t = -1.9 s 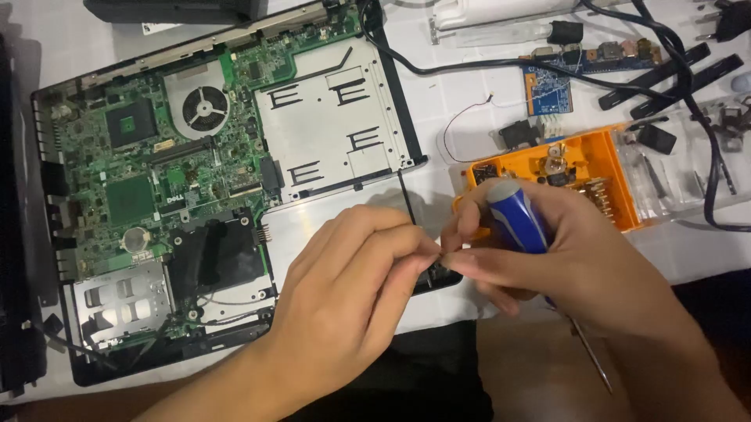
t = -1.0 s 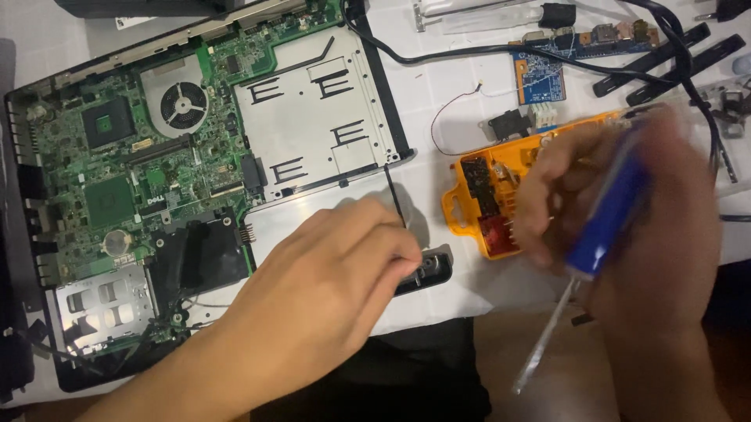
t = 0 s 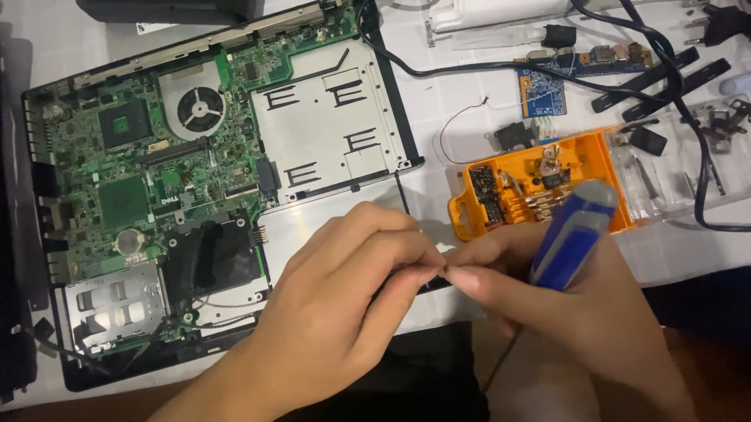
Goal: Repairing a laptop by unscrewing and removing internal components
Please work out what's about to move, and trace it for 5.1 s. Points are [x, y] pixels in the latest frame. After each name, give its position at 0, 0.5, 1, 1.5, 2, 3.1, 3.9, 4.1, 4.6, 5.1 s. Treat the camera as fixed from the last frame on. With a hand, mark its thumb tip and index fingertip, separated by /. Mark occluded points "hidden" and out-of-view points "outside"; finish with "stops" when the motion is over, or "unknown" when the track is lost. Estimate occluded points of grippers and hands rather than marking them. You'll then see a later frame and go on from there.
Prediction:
blue and grey screwdriver: [554, 270] [545, 292] [565, 299] [563, 296] [485, 326] [455, 355] [499, 334] [595, 274] [729, 253] [529, 305]
long black plastic speaker module: [425, 285] [428, 278] [431, 272] [402, 279] [378, 285] [373, 284] [371, 284] [375, 282] [403, 269] [402, 279]
left hand: [423, 263]/[433, 258] [421, 272]/[436, 257] [423, 262]/[426, 256] [425, 264]/[433, 262] [393, 282]/[387, 274] [400, 277]/[389, 274] [397, 276]/[389, 275] [397, 274]/[390, 271] [398, 278]/[390, 259] [396, 303]/[385, 260]
right hand: [454, 279]/[440, 275] [461, 285]/[457, 269] [465, 277]/[460, 252] [464, 276]/[460, 260] [457, 291]/[458, 305] [457, 286]/[461, 307] [473, 304]/[466, 287] [496, 250]/[524, 263] [642, 227]/[606, 201] [526, 314]/[473, 262]

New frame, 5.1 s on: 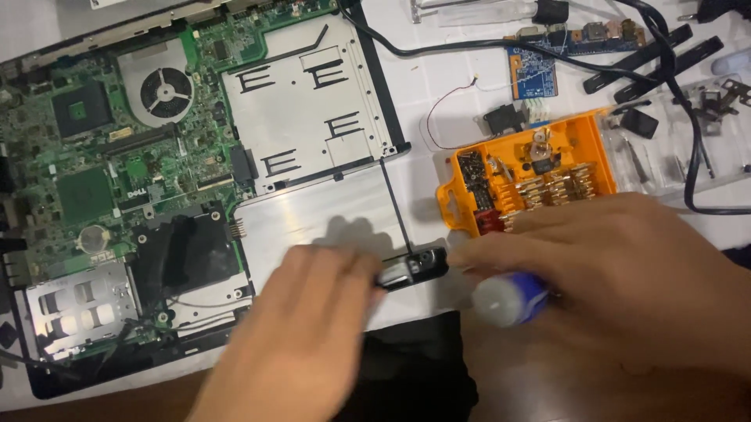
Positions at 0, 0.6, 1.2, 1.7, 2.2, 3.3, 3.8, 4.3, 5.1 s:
blue and grey screwdriver: [519, 297] [480, 326] [501, 275] [580, 210] [570, 302] [617, 273] [605, 299] [599, 241] [615, 324]
long black plastic speaker module: [387, 274] [290, 276] [290, 275] [292, 278] [295, 275] [298, 274] [335, 297] [380, 283] [320, 275]
left hand: [381, 300]/[369, 255] [283, 278]/[286, 258] [285, 280]/[289, 259] [285, 280]/[288, 264] [291, 278]/[293, 263] [293, 278]/[291, 263] [333, 312]/[330, 275] [372, 297]/[361, 271] [326, 274]/[325, 251]
right hand: [516, 305]/[461, 253] [518, 316]/[434, 268] [500, 300]/[433, 249] [467, 219]/[490, 256] [465, 300]/[475, 290] [549, 242]/[520, 279] [508, 274]/[500, 287] [512, 219]/[505, 274] [484, 313]/[475, 278]

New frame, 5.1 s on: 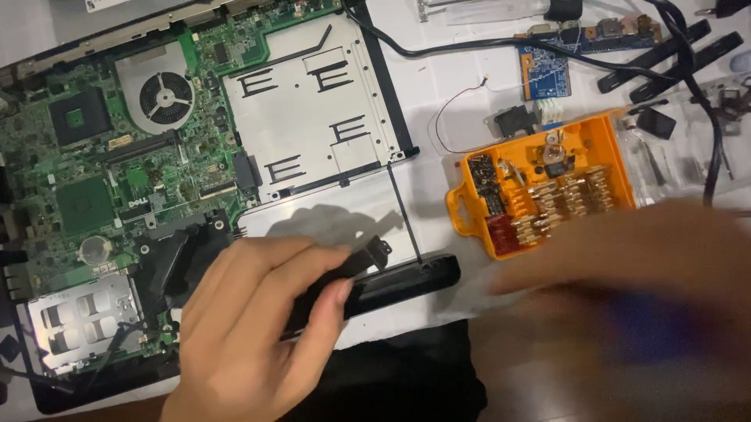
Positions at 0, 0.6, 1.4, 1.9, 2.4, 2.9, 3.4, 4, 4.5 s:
blue and grey screwdriver: [645, 328] [483, 338] [473, 288] [510, 235] [543, 219] [507, 234] [500, 219] [500, 233] [518, 169]
long black plastic speaker module: [334, 279] [331, 283] [340, 284] [397, 282] [408, 277] [409, 288] [391, 262] [352, 271] [316, 228]
left hand: [341, 279]/[338, 254] [342, 283]/[341, 256] [352, 288]/[350, 261] [392, 302]/[383, 268] [380, 302]/[396, 267] [396, 320]/[391, 278] [374, 302]/[374, 269] [283, 360]/[336, 282] [313, 260]/[334, 215]
right hand: [505, 317]/[494, 280] [483, 313]/[453, 276] [479, 288]/[462, 277] [490, 265]/[472, 239] [497, 253]/[496, 237] [458, 275]/[502, 285] [438, 261]/[445, 247] [428, 253]/[451, 233] [448, 201]/[463, 182]

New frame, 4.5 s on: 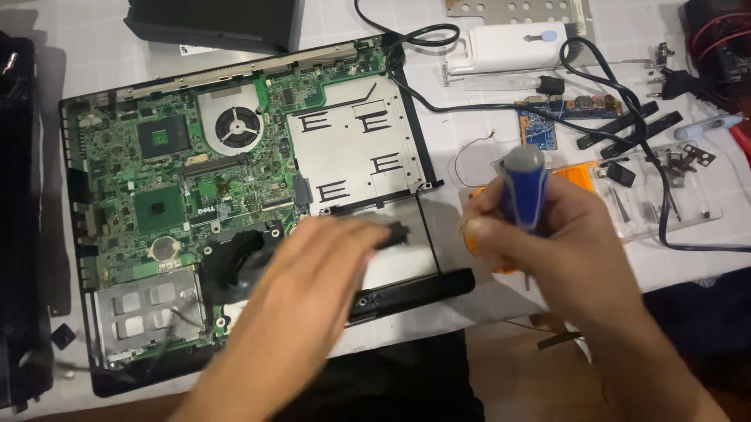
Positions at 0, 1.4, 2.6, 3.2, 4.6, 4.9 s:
blue and grey screwdriver: [524, 205] [452, 137] [451, 203] [590, 74] [501, 175] [486, 163]
long black plastic speaker module: [373, 240] [358, 189] [362, 191] [378, 237] [421, 289] [422, 290]
left hand: [368, 266]/[389, 231] [370, 212]/[364, 171] [370, 207]/[366, 177] [392, 245]/[392, 227] [411, 309]/[425, 264] [413, 306]/[426, 267]
right hand: [469, 227]/[481, 213] [400, 176]/[408, 158] [454, 165]/[412, 181] [523, 76]/[528, 116] [516, 147]/[538, 158] [480, 154]/[499, 148]

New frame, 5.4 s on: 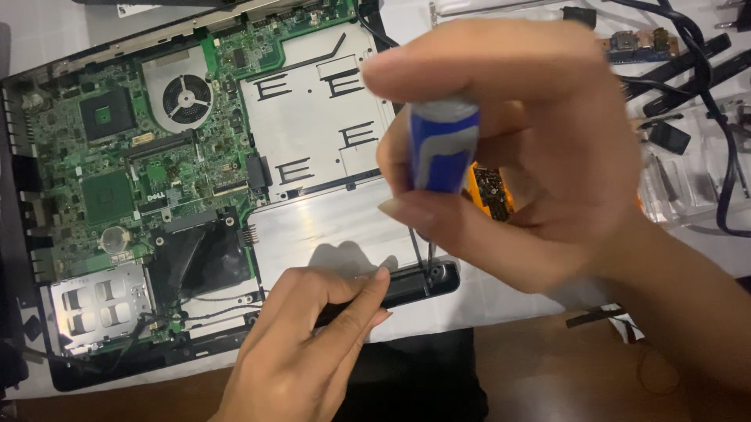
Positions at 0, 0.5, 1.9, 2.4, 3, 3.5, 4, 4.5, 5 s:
blue and grey screwdriver: [440, 164] [448, 172] [451, 203] [460, 206] [464, 206] [466, 206] [468, 206] [463, 248] [463, 261]
long black plastic speaker module: [381, 291] [378, 293] [391, 293] [393, 297] [398, 299] [396, 297] [397, 296] [354, 306] [399, 297]
right hand: [420, 187]/[438, 135] [415, 220]/[430, 126] [423, 226]/[407, 145] [409, 248]/[396, 183] [410, 245]/[401, 190] [410, 245]/[402, 193] [414, 246]/[399, 189] [417, 284]/[416, 183] [441, 282]/[425, 225]

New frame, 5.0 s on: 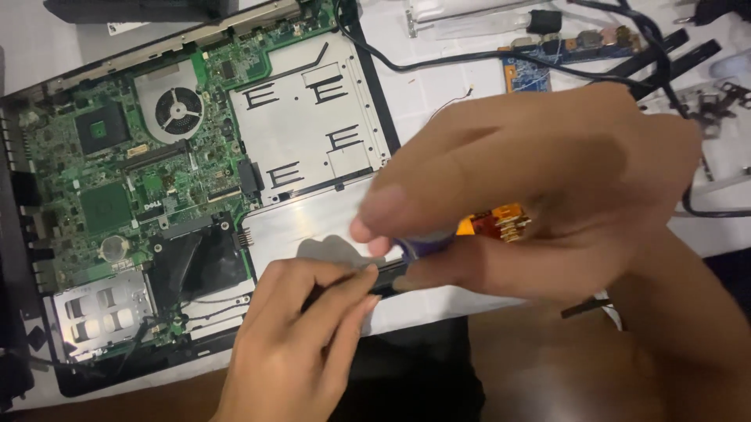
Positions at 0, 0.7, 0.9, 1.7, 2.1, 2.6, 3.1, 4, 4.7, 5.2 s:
blue and grey screwdriver: [425, 244] [417, 267] [430, 273] [464, 279] [449, 258] [448, 282] [447, 296] [506, 281] [550, 281] [614, 218]
long black plastic speaker module: [375, 284] [356, 340] [356, 340] hidden hidden hidden hidden hidden [343, 320] [369, 298]
left hand: [368, 302]/[373, 267] [409, 290]/[415, 279] [413, 319]/[428, 231] [472, 353]/[474, 264] [452, 320]/[471, 278] [503, 269]/[528, 214] [499, 299]/[513, 265] [531, 304]/[575, 236] [392, 319]/[389, 273] [366, 293]/[382, 277]
right hand: [409, 265]/[386, 212] [415, 289]/[369, 245] [383, 325]/[407, 246] [426, 310]/[464, 248] [420, 253]/[446, 225] [461, 224]/[463, 215] [445, 281]/[456, 271] [523, 314]/[514, 265] [613, 286]/[619, 215] [750, 174]/outside

